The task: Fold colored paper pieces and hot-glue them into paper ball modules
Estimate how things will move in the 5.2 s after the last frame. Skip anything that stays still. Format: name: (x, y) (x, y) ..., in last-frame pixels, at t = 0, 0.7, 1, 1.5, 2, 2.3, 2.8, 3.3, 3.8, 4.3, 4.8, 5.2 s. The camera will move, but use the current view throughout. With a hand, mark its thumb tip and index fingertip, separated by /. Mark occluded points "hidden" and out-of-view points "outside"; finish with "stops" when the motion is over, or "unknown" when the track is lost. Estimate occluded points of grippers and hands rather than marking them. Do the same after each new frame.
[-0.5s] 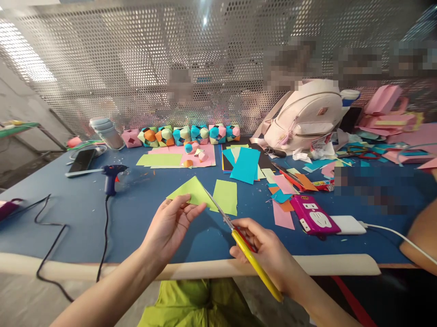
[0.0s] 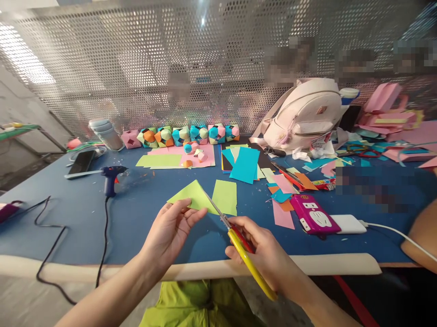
yellow and red handled scissors: (235, 236) (234, 237) (233, 235) (246, 220) (255, 203) (255, 202) (257, 201) (262, 201) stops
light green folded paper triangle: (195, 196) (197, 201) (199, 204) (183, 200) (166, 186) (163, 188) stops
light green paper square: (225, 196) (225, 196) (225, 196) (225, 196) (225, 196) (225, 196) (223, 194) (232, 201) (228, 205) (228, 209) (227, 214) (225, 217)
left hand: (191, 200)/(188, 203) (193, 204)/(189, 208) (195, 207)/(191, 210) (184, 199)/(181, 196) (170, 178)/(170, 168) (221, 196)/(214, 190) (221, 188)/(220, 183) (225, 190)/(216, 178) (211, 193)/(212, 189) (206, 194)/(211, 196) stops
right hand: (223, 249)/(223, 229) (220, 247)/(221, 231) (220, 247)/(221, 229) (240, 228)/(243, 213) (258, 211)/(261, 204) (258, 210)/(262, 207) (261, 207)/(266, 207) (232, 191)/(230, 186) (231, 193)/(230, 196) (234, 196)/(230, 200) (228, 199)/(221, 201) (226, 206)/(221, 206)

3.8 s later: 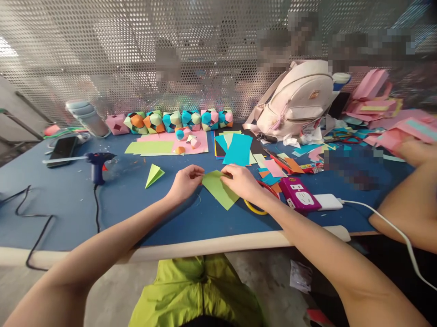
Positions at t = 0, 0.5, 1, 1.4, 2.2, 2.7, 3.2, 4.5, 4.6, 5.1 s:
light green paper square: (221, 188) (219, 191) (218, 196) (217, 199) (216, 199) stops
left hand: (204, 178)/(205, 174) (200, 180)/(204, 182) stops
right hand: (224, 177)/(223, 181) (226, 181)/(223, 185) (220, 184)/(214, 186) (219, 190)/(214, 191) (217, 193)/(212, 192) (216, 194)/(211, 194) (216, 195)/(210, 196) (215, 196)/(211, 199) (217, 196)/(213, 200) (221, 200)/(220, 204)

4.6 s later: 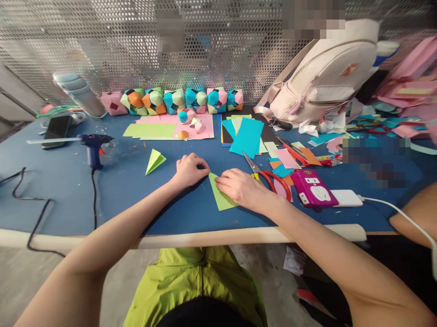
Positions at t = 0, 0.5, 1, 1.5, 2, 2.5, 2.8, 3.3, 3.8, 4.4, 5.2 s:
yellow and red handled scissors: (263, 174) (263, 174) (263, 174) (263, 174) (263, 174) (259, 178) (260, 178) (281, 188) (264, 197) (257, 195) (256, 195)
light green paper square: (221, 194) (219, 192) (220, 194) (226, 193) (223, 192) (229, 196) (230, 187) (215, 147) (220, 151) (222, 154) (222, 156)
left hand: (208, 170)/(208, 171) (204, 169)/(205, 171) (216, 188)/(214, 186) (215, 187)/(213, 185) (214, 190)/(216, 183) (224, 183)/(227, 180) (220, 179)/(219, 182) (209, 152)/(204, 153) (214, 156)/(211, 155) (217, 158)/(213, 158) (217, 159)/(213, 160)
right hand: (222, 187)/(218, 190) (226, 191)/(225, 194) (225, 189)/(222, 191) (251, 201)/(248, 203) (231, 206)/(229, 193) (263, 186)/(260, 180) (266, 187)/(266, 183) (274, 197)/(269, 174) (254, 210)/(249, 190) (247, 208)/(244, 189) (248, 207)/(243, 189)

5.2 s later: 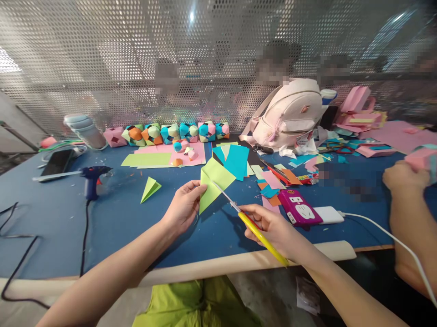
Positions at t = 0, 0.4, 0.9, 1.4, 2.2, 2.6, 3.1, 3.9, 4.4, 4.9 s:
yellow and red handled scissors: (244, 218) (242, 217) (240, 216) (238, 215) (243, 208) (246, 223) (222, 251) (248, 179) (254, 184) (254, 184)
light green paper square: (212, 183) (214, 184) (214, 186) (216, 192) (211, 197) (184, 176) (180, 174) (186, 179) (199, 180) (202, 182)
small light green paper strip: hidden hidden hidden (229, 179) (230, 199) (230, 199) (230, 199) hidden hidden hidden
left hand: (208, 185)/(205, 186) (210, 187)/(207, 187) (213, 187)/(208, 189) (215, 191)/(212, 192) (213, 192)/(209, 191) (184, 172)/(182, 171) (179, 169)/(177, 168) (186, 174)/(180, 176) (196, 179)/(196, 177) (200, 186)/(197, 177)
right hand: (238, 231)/(235, 213) (237, 230)/(232, 211) (234, 229)/(230, 210) (232, 227)/(229, 207) (238, 217)/(238, 202) (249, 226)/(244, 221) (228, 258)/(225, 250) (250, 186)/(253, 186) (204, 183)/(209, 189) (207, 180)/(215, 190)

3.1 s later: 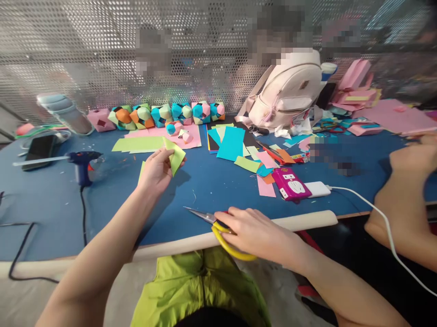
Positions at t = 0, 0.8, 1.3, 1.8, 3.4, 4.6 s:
yellow and red handled scissors: (220, 226) (243, 161) (250, 164) stops
light green paper square: (175, 156) (182, 160) (195, 161) (198, 163) (161, 157) (162, 161)
left hand: (174, 151)/(171, 150) (182, 156)/(175, 157) (192, 159)/(191, 159) (196, 168)/(193, 159) (179, 162)/(174, 169) unknown
right hand: (225, 231)/(222, 224) (245, 166)/(249, 166) (201, 164)/(205, 170) (203, 161)/(212, 171) (223, 157)/(226, 156) (226, 160)/(228, 162)

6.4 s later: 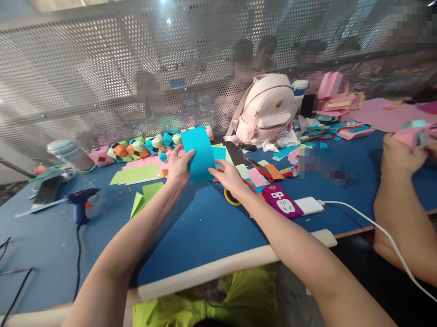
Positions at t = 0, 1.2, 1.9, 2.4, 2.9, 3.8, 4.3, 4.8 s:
turquoise rectangular paper sheet: (199, 154) (209, 216) (200, 232) (207, 225) (213, 229) (214, 236) stops
left hand: (193, 149)/(187, 143) (184, 197)/(182, 200) (177, 201)/(183, 201) (184, 203)/(182, 207) (182, 206)/(185, 209) (182, 207)/(185, 207) (181, 207)/(185, 208) (178, 206)/(184, 207)
right hand: (210, 168)/(213, 164) (201, 193)/(209, 196) (196, 206)/(185, 207) (197, 195)/(196, 188) (199, 202)/(193, 199) (198, 215)/(198, 219) (197, 218)/(198, 222) (199, 218)/(200, 223)

